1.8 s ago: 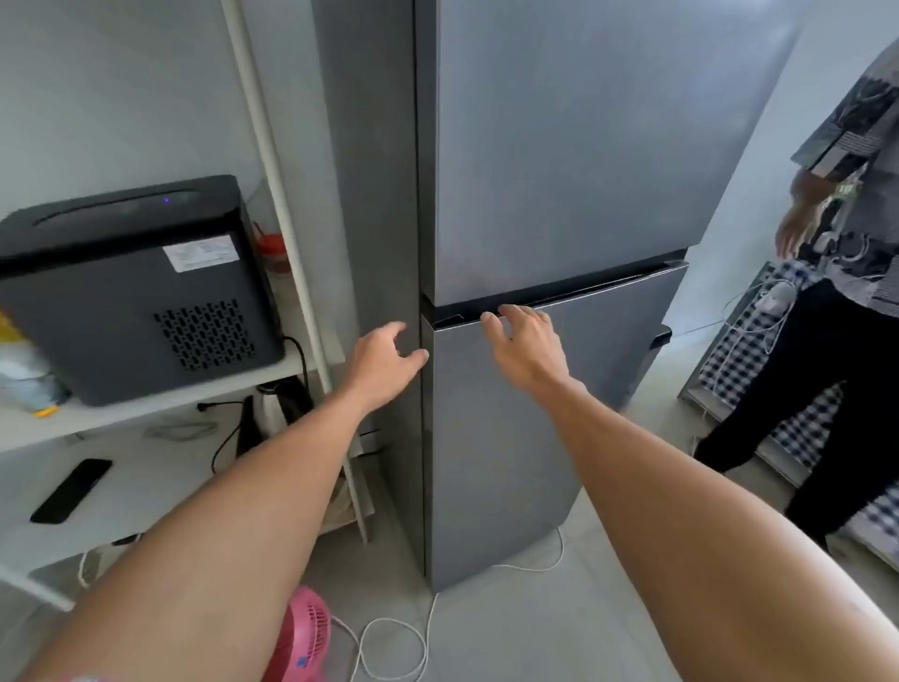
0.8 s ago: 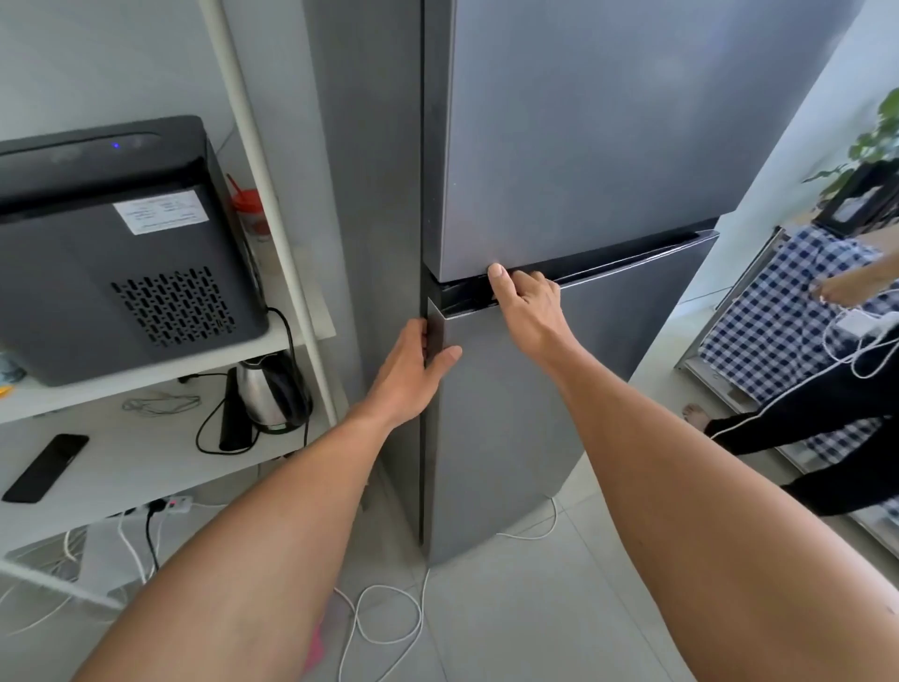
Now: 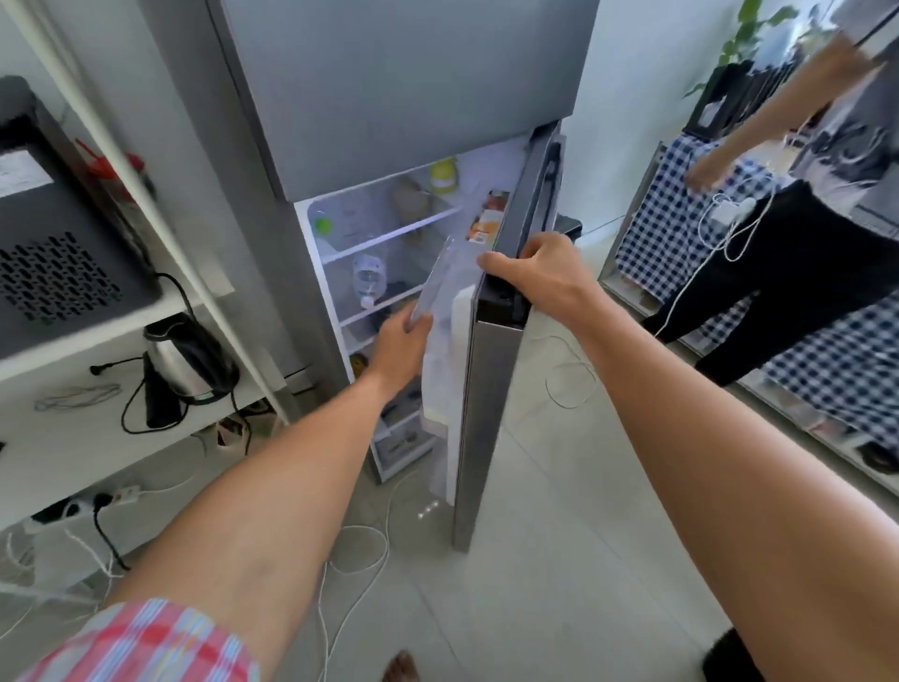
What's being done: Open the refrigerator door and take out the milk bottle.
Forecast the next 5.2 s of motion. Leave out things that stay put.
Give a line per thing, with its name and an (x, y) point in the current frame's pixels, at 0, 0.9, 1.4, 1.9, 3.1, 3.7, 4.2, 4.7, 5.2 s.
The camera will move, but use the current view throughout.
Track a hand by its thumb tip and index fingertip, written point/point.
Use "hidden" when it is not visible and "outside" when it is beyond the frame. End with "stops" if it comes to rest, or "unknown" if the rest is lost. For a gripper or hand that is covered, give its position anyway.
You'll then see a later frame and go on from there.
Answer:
grey lower refrigerator door: (499, 337) (629, 328) (623, 314) (622, 318) (512, 359) (448, 327) (446, 315) (459, 307) (459, 307)
white plastic milk bottle: hidden (605, 398) (605, 398) (586, 394) (407, 386) (303, 347) (284, 343) (295, 338) (364, 328)
blue bottle cap: hidden (617, 348) (617, 348) (581, 355) (380, 321) (271, 275) (247, 266) (247, 258) (315, 242)
left hand: (428, 317)/(439, 304) (591, 398)/(571, 378) (620, 399)/(577, 359) (598, 386)/(583, 384) (388, 369)/(375, 377) (281, 329)/(264, 333) (261, 323)/(235, 331) (264, 317)/(249, 321) (304, 276)/(298, 311)
right hand: (481, 255)/(522, 268) (764, 262)/(747, 254) (763, 262)/(749, 256) (764, 266)/(752, 272) (498, 288)/(523, 258) (357, 270)/(399, 222) (342, 236)/(382, 227) (356, 277)/(372, 277) (414, 322)/(388, 346)

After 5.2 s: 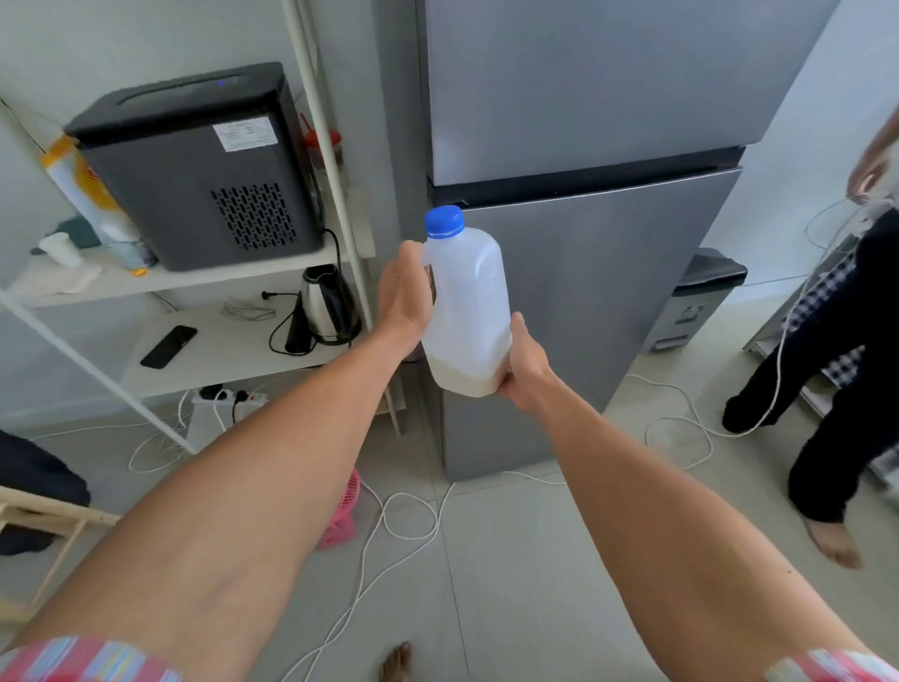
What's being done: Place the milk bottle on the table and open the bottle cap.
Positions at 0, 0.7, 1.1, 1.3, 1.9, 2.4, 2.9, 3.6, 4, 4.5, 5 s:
white plastic milk bottle: (465, 308) (679, 409) outside outside hidden hidden hidden hidden hidden hidden hidden
blue bottle cap: (444, 221) (724, 311) outside outside hidden hidden hidden hidden hidden hidden hidden
left hand: (425, 247)/(412, 275) (671, 318)/(645, 345) outside outside unknown
right hand: (513, 317)/(483, 332) (723, 461)/(681, 454) outside outside unknown

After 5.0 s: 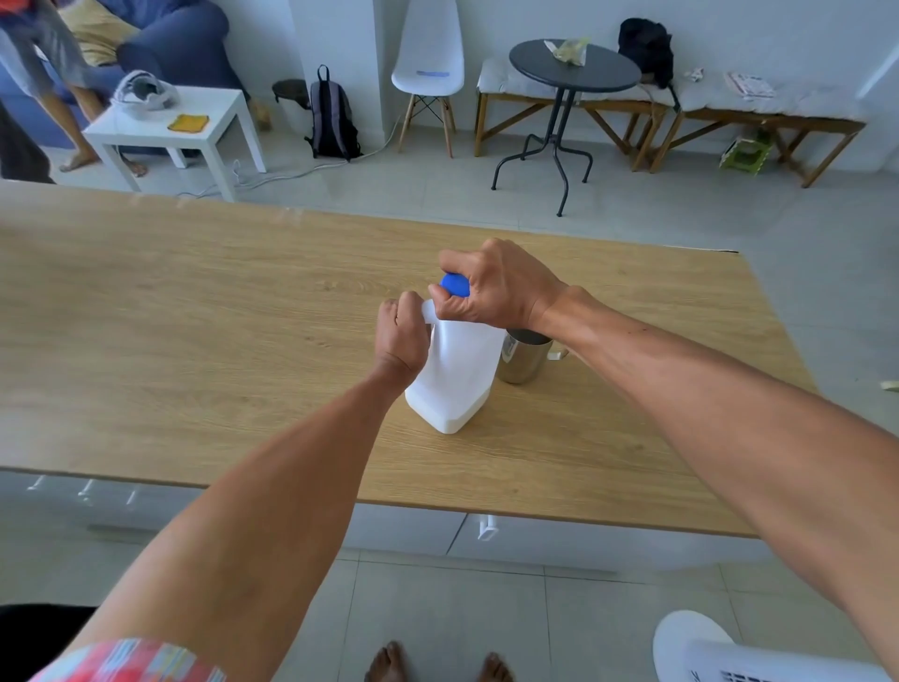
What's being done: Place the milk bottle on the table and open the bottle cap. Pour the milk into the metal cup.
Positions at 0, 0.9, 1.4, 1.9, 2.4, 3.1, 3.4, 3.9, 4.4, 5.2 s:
white plastic milk bottle: (455, 363) (455, 365) (456, 363) (458, 362) (456, 366) (454, 351) (453, 358) (453, 355) (436, 343) (434, 339)
blue bottle cap: (455, 285) (457, 288) (529, 250) (530, 411) (523, 419) stops
left hand: (417, 307)/(411, 324) (413, 308)/(408, 324) (413, 306)/(404, 319) (415, 305)/(407, 318) (414, 309)/(406, 326) (463, 261)/(448, 293) (474, 280)/(462, 305) (491, 286)/(477, 312) (495, 284)/(480, 304) (496, 284)/(480, 300)
right hand: (438, 282)/(472, 286) (433, 295)/(479, 283) (511, 269)/(520, 234) (514, 422)/(529, 400) (562, 365)/(560, 366) (567, 337)/(557, 345) (562, 342)/(555, 360) stops

